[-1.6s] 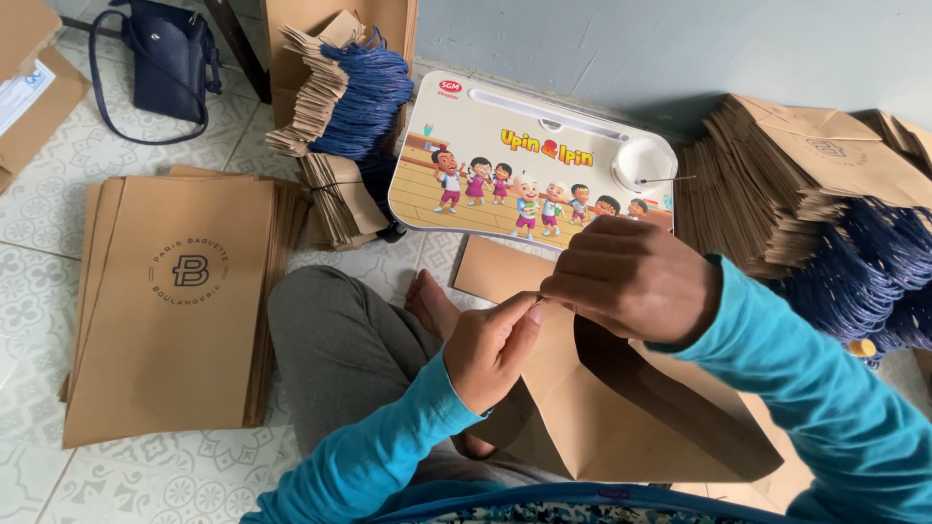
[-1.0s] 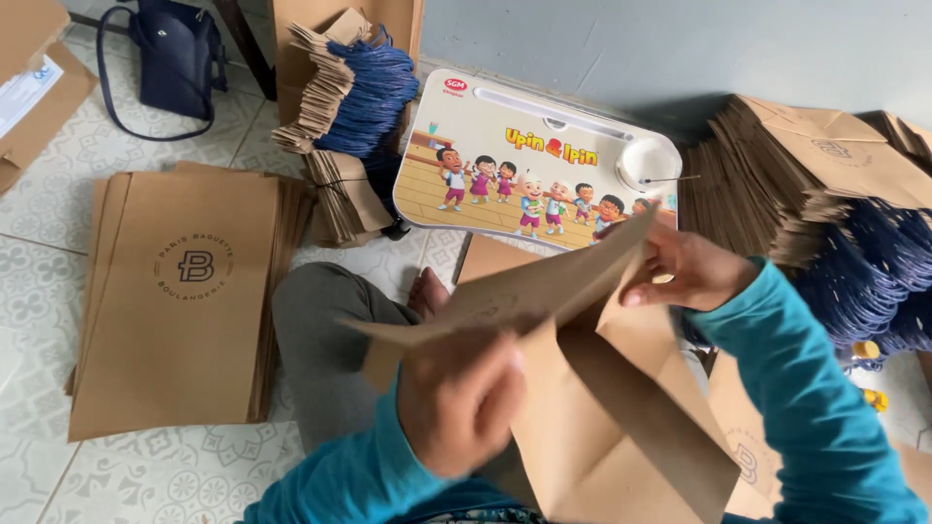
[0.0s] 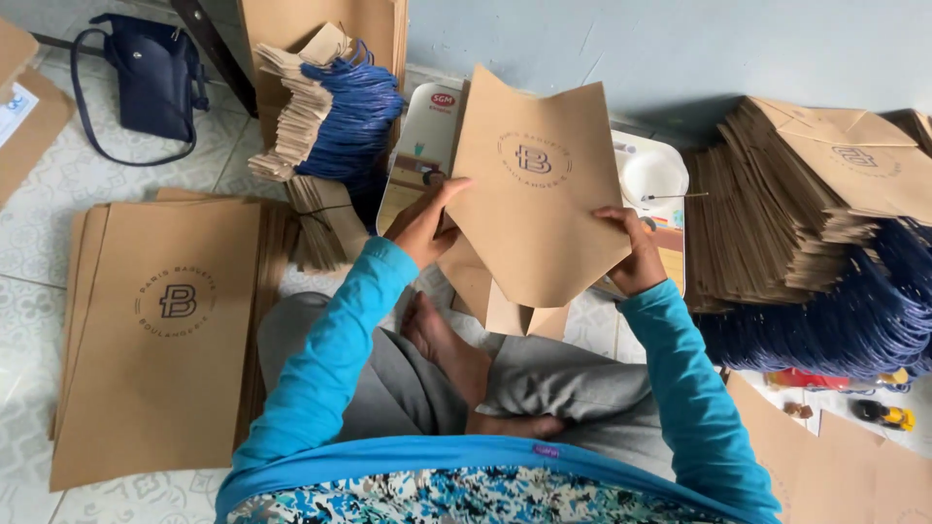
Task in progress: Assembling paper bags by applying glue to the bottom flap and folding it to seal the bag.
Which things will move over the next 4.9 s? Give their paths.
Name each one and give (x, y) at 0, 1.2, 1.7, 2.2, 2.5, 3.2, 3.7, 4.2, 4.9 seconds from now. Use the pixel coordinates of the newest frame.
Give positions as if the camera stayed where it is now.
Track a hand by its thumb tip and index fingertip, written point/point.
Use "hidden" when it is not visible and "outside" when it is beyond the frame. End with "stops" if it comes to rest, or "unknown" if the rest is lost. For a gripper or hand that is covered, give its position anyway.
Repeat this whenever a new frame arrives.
brown paper bag: (534, 196) (524, 195) (522, 196) (520, 193) (519, 192) (510, 185) (516, 192) (514, 187) (523, 191)
left hand: (454, 230)/(471, 176) (461, 223)/(466, 197) (458, 226)/(460, 212) (461, 201)/(444, 198) (461, 207)/(445, 146) (496, 216)/(490, 178) (496, 218)/(482, 170) (500, 219)/(477, 169) (477, 205)/(472, 181)
right hand: (590, 257)/(598, 208) (582, 240)/(576, 221) (588, 239)/(591, 233) (586, 209)/(589, 220) (582, 208)/(614, 177) (520, 216)/(527, 176) (556, 222)/(556, 192) (519, 326)/(517, 294) (646, 414)/(618, 351)

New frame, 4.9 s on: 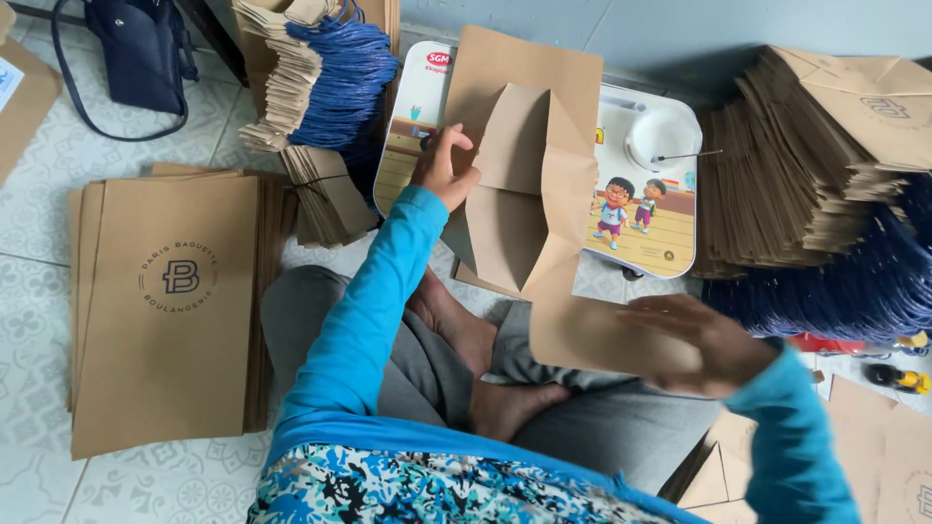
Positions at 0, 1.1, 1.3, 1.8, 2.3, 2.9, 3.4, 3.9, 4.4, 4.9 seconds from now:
rectangular cardboard insert: (612, 338) (524, 188) (523, 190) (521, 190) stops
left hand: (474, 174)/(468, 149) (482, 169)/(476, 137) (485, 172)/(477, 139) (488, 176)/(478, 146) (508, 194)/(491, 155) (504, 197)/(504, 160) stops
right hand: (650, 380)/(621, 319) (517, 230)/(504, 177) (514, 228)/(502, 177) (514, 231)/(501, 178) (577, 197)/(582, 161) (579, 201)/(593, 174) (589, 200)/(606, 169) (586, 212)/(613, 173) (595, 206)/(622, 166) (581, 192)/(582, 204)

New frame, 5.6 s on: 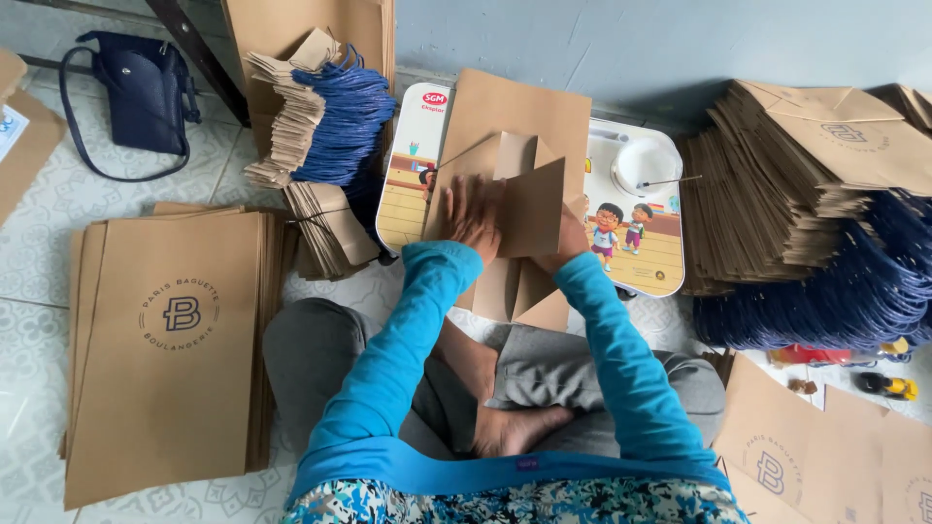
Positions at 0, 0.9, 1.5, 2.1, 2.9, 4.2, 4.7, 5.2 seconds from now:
thin glue brush: (670, 180) (670, 180) (666, 176) (657, 179) (501, 199) (524, 203) (534, 211) hidden
left hand: (497, 226)/(495, 190) (522, 227)/(518, 194) (500, 223)/(487, 181) (485, 222)/(488, 174) (473, 193)/(475, 150) (478, 205)/(480, 161) (476, 212)/(481, 173) (484, 216)/(483, 179)
right hand: (533, 222)/(531, 213) (614, 203)/(607, 181) (670, 182)/(679, 169) (672, 179)/(673, 179) (522, 198)/(520, 189) (541, 197)/(539, 196) (544, 207)/(546, 200) (520, 191)/(528, 194)

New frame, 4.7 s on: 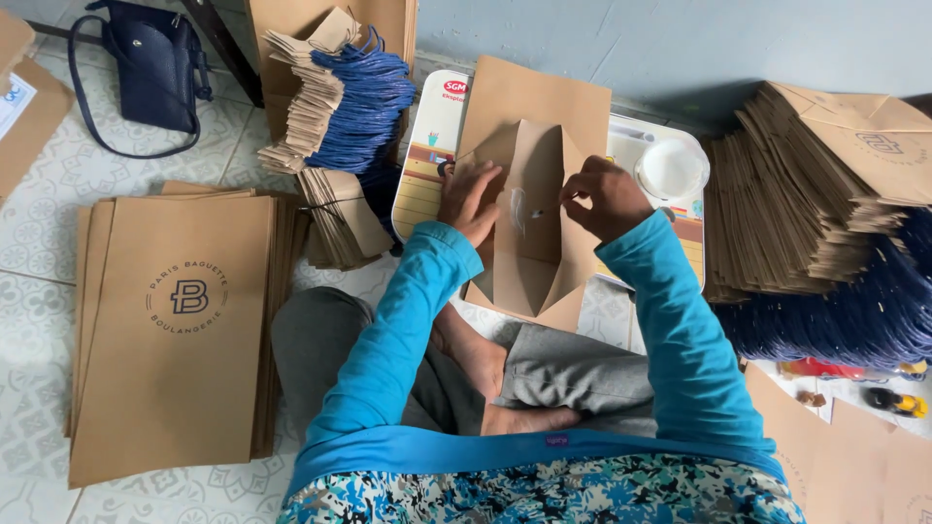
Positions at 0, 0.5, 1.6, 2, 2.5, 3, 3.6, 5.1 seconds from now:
thin glue brush: (556, 208) hidden (674, 186) (674, 186) (674, 186) (671, 187) (664, 182) (525, 136)
left hand: (495, 207)/(501, 167) (502, 210)/(503, 173) (487, 199)/(495, 170) (489, 187)/(490, 152) (498, 172)/(496, 148) (484, 195)/(472, 158) (486, 198)/(473, 164) (489, 199)/(486, 172)
right hand: (566, 204)/(568, 197) (538, 187)/(547, 190) (554, 202)/(566, 167) (549, 209)/(561, 173) (552, 162)/(553, 114) (661, 189)/(675, 182) (678, 189)/(677, 192) (545, 145)/(544, 143)

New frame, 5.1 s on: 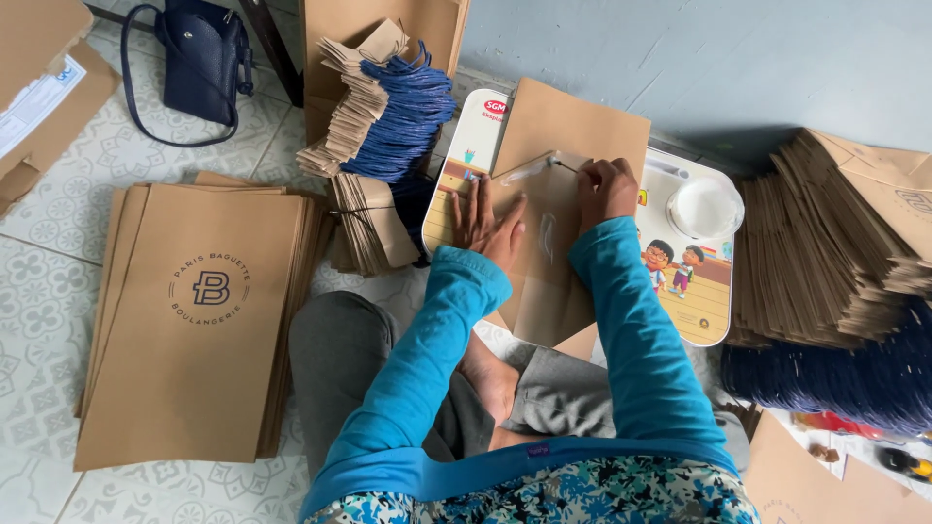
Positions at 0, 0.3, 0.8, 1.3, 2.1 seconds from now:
thin glue brush: (569, 167) (533, 185) (584, 164) (575, 164) (647, 224)
right hand: (584, 175)/(583, 174) (545, 191)/(548, 187) (599, 170)/(598, 169) (583, 170)/(582, 168) (664, 230)/(662, 227)

